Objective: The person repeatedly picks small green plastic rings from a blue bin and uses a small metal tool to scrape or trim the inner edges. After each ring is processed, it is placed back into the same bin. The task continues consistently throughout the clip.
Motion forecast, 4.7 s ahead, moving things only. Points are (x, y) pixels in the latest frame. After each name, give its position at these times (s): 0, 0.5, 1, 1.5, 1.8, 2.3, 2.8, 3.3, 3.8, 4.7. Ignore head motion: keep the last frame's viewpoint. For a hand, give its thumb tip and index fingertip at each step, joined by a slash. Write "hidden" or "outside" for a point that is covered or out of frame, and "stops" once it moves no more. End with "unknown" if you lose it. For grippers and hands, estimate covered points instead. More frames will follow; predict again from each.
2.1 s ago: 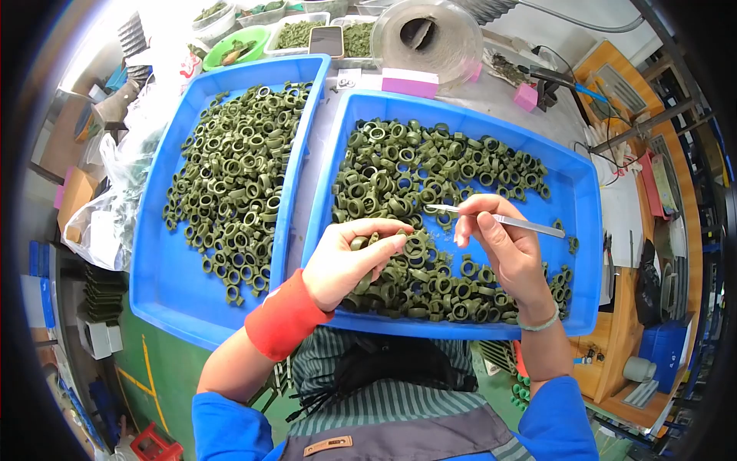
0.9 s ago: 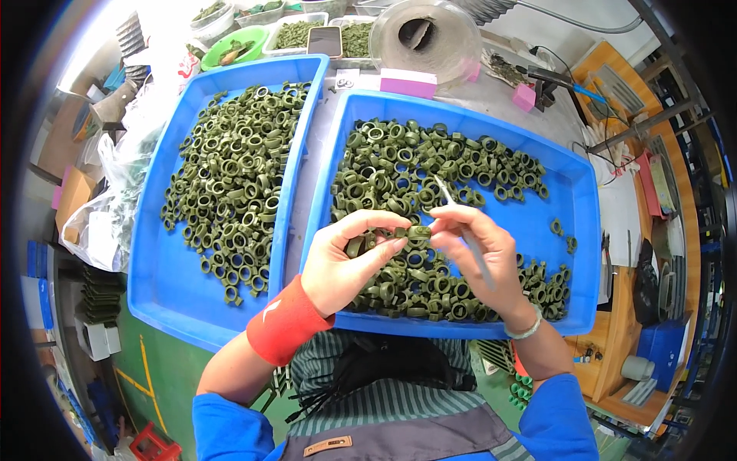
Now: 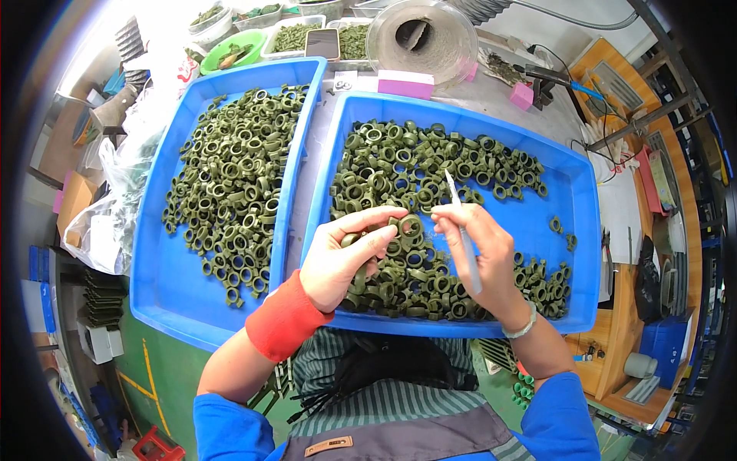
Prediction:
metal scalpel: (463, 230) (436, 240) (446, 227) (456, 228) (454, 231) (477, 224) (465, 238) (468, 238) (444, 242) (450, 239)
green plastic ring: (410, 226) (378, 228) hidden hidden hidden hidden hidden hidden hidden hidden
green plastic ring: hidden hidden (412, 233) (409, 238) (409, 238) (406, 247) (401, 263) (395, 247) (382, 247) (360, 247)
left hand: (389, 231)/(401, 213) (373, 207)/(383, 209) (331, 221)/(336, 194) (389, 238)/(393, 224) (396, 248)/(390, 216) (390, 240)/(396, 230) (397, 255)/(407, 247) (386, 237)/(393, 227) (380, 237)/(390, 223) (394, 245)/(404, 226)
right hand: (443, 228)/(440, 210) (421, 247)/(431, 239) (425, 243)/(435, 233) (424, 245)/(437, 233) (423, 247)/(437, 234) (465, 213)/(442, 188) (442, 245)/(428, 255) (463, 227)/(437, 232) (444, 247)/(444, 240) (422, 254)/(433, 242)

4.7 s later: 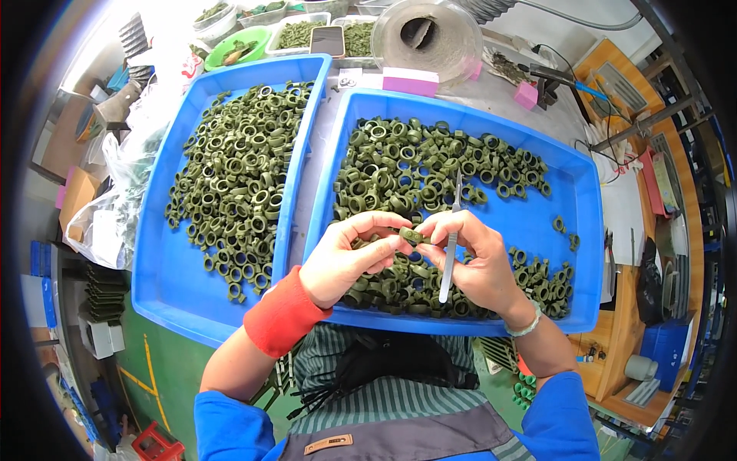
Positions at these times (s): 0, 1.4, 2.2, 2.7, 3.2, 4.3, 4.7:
metal scalpel: (453, 236) (453, 236) (438, 250) (457, 236) (461, 238) (462, 233) (434, 238)
green plastic ring: (411, 235) (413, 239) (374, 222) (370, 239) (370, 236) (364, 234) (351, 240)
green plastic ring: hidden hidden hidden (415, 238) (415, 240) (413, 233) (385, 218)
left hand: (397, 242)/(407, 223) (405, 260)/(409, 236) (374, 223)/(389, 207) (402, 248)/(405, 236) (397, 231)/(408, 231) (396, 241)/(398, 219) (368, 213)/(383, 199)
right hand: (425, 250)/(436, 239) (424, 246)/(434, 230) (432, 251)/(435, 241) (429, 232)/(425, 227) (429, 236)/(428, 229) (427, 243)/(442, 229) (428, 241)/(430, 233)

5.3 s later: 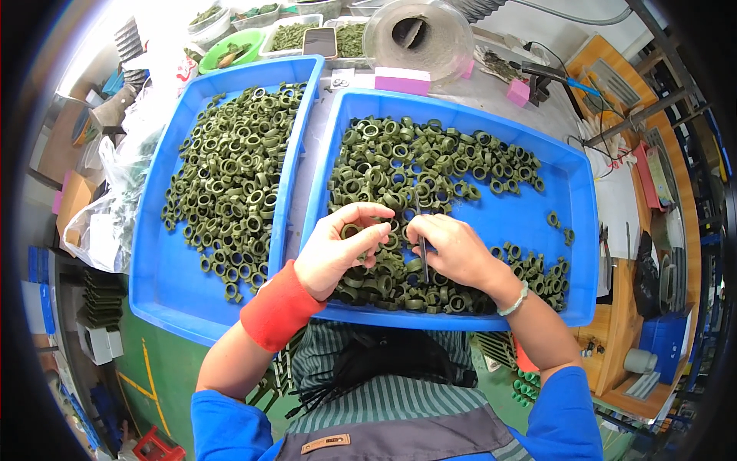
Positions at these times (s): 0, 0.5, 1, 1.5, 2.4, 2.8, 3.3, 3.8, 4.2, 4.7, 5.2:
metal scalpel: (421, 240) (448, 226) (448, 235) (456, 232) (449, 232) (454, 228) (452, 238) (458, 231) (422, 247) (454, 227) (460, 230)
green plastic ring: hidden hidden hidden hidden (410, 234) (415, 224) (414, 232) (405, 228) (254, 185) hidden hidden
left hand: (384, 231)/(390, 215) (389, 237)/(398, 233) (385, 227)/(397, 218) (391, 241)/(389, 207) (384, 234)/(390, 219) (399, 246)/(399, 233) (393, 239)/(393, 223) (388, 240)/(388, 219) (258, 196)/(257, 168) (393, 226)/(406, 209) (384, 223)/(396, 209)
right hand: (422, 248)/(418, 238) (424, 228)/(435, 218) (419, 240)/(439, 242) (422, 238)/(444, 228) (420, 232)/(438, 230) (422, 231)/(443, 225) (424, 238)/(439, 238) (424, 233)/(446, 228) (413, 251)/(421, 240) (423, 236)/(442, 225) (426, 236)/(448, 223)

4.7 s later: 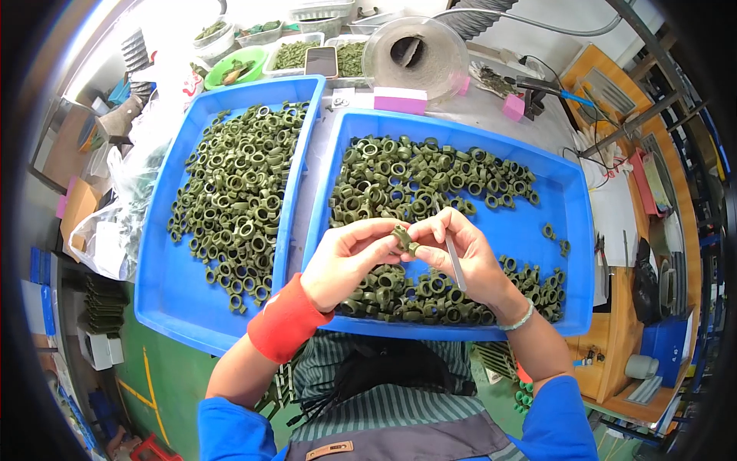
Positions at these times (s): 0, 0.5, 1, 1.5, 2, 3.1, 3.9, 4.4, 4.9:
metal scalpel: (450, 242) (456, 244) (458, 249) (463, 248) (455, 268) (466, 244) (446, 221) (454, 212) (454, 231)
green plastic ring: (404, 239) (402, 238) (404, 241) (406, 244) (400, 236) (398, 236) (374, 223) hidden hidden
left hand: (392, 241)/(405, 225) (384, 239)/(395, 225) (388, 244)/(395, 213) (394, 258)/(400, 232) (390, 248)/(397, 219) (390, 246)/(398, 222) (368, 230)/(380, 205) (375, 232)/(385, 217) (386, 239)/(394, 222)
right hand: (421, 250)/(438, 240) (423, 251)/(444, 238) (421, 254)/(445, 244) (423, 252)/(447, 241) (421, 269)/(434, 266) (439, 242)/(433, 237) (425, 230)/(426, 223) (436, 238)/(442, 227) (413, 252)/(425, 234)

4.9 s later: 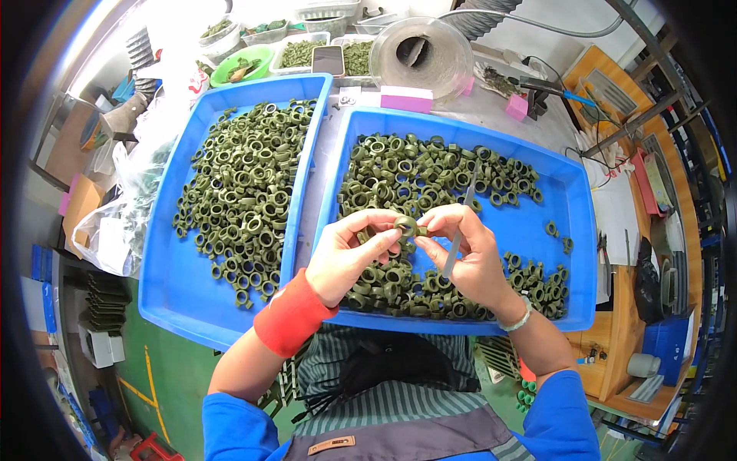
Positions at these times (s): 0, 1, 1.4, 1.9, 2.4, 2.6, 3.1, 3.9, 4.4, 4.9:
metal scalpel: (461, 226) (456, 227) (457, 226) (477, 226) (444, 263) (483, 230) (458, 212) (449, 227) (443, 229) (452, 229)
green plastic ring: (407, 227) (416, 237) (408, 232) (398, 221) (394, 216) (392, 216) hidden hidden hidden hidden
green plastic ring: hidden hidden hidden hidden hidden hidden hidden (427, 239) (411, 244) (409, 236)
left hand: (394, 234)/(401, 217) (404, 252)/(405, 224) (397, 240)/(398, 219) (388, 234)/(388, 210) (385, 228)/(382, 206) (382, 223)/(383, 203) (387, 228)/(388, 227) (402, 254)/(405, 227) (405, 255)/(410, 245) (397, 238)/(408, 234)
right hand: (420, 246)/(432, 228) (413, 253)/(428, 230) (432, 233)/(423, 220) (470, 221)/(449, 224) (421, 265)/(424, 247) (474, 224)/(462, 212) (445, 237)/(453, 221) (438, 250)/(444, 239) (413, 249)/(421, 233) (424, 240)/(426, 228)

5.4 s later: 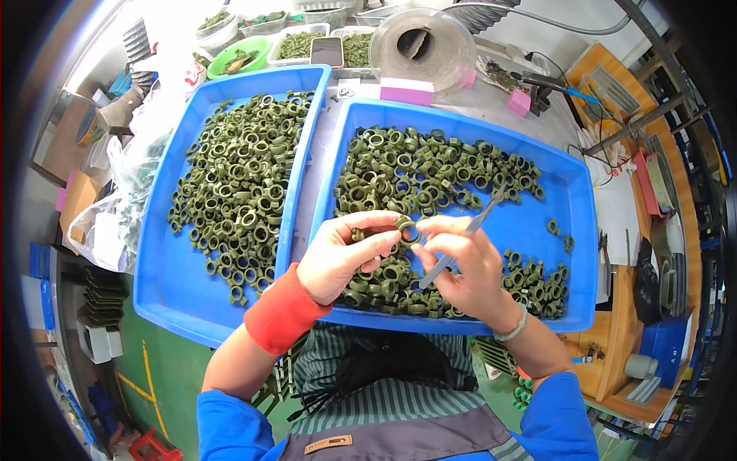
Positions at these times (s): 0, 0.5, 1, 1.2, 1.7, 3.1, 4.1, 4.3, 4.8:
metal scalpel: (462, 239) (462, 227) (447, 207) (455, 211) (460, 223) (451, 233) (444, 233) stops
green plastic ring: (409, 232) (409, 233) (383, 220) hidden hidden hidden hidden hidden hidden
green plastic ring: hidden hidden hidden (425, 224) (411, 225) (414, 237) stops
left hand: (392, 236)/(399, 220) (395, 241)/(403, 224) (376, 208)/(385, 207) (381, 223)/(388, 221) (391, 231)/(402, 221) (404, 249)/(409, 247) (402, 250)/(409, 241) (406, 251)/(404, 237) (410, 259)/(407, 243)
right hand: (423, 252)/(430, 241) (424, 241)/(443, 231) (436, 221)/(444, 214) (436, 229)/(444, 220) (423, 244)/(445, 231) (415, 255)/(434, 246) (429, 253)/(430, 245) (426, 254)/(430, 248) (421, 248)/(423, 241)

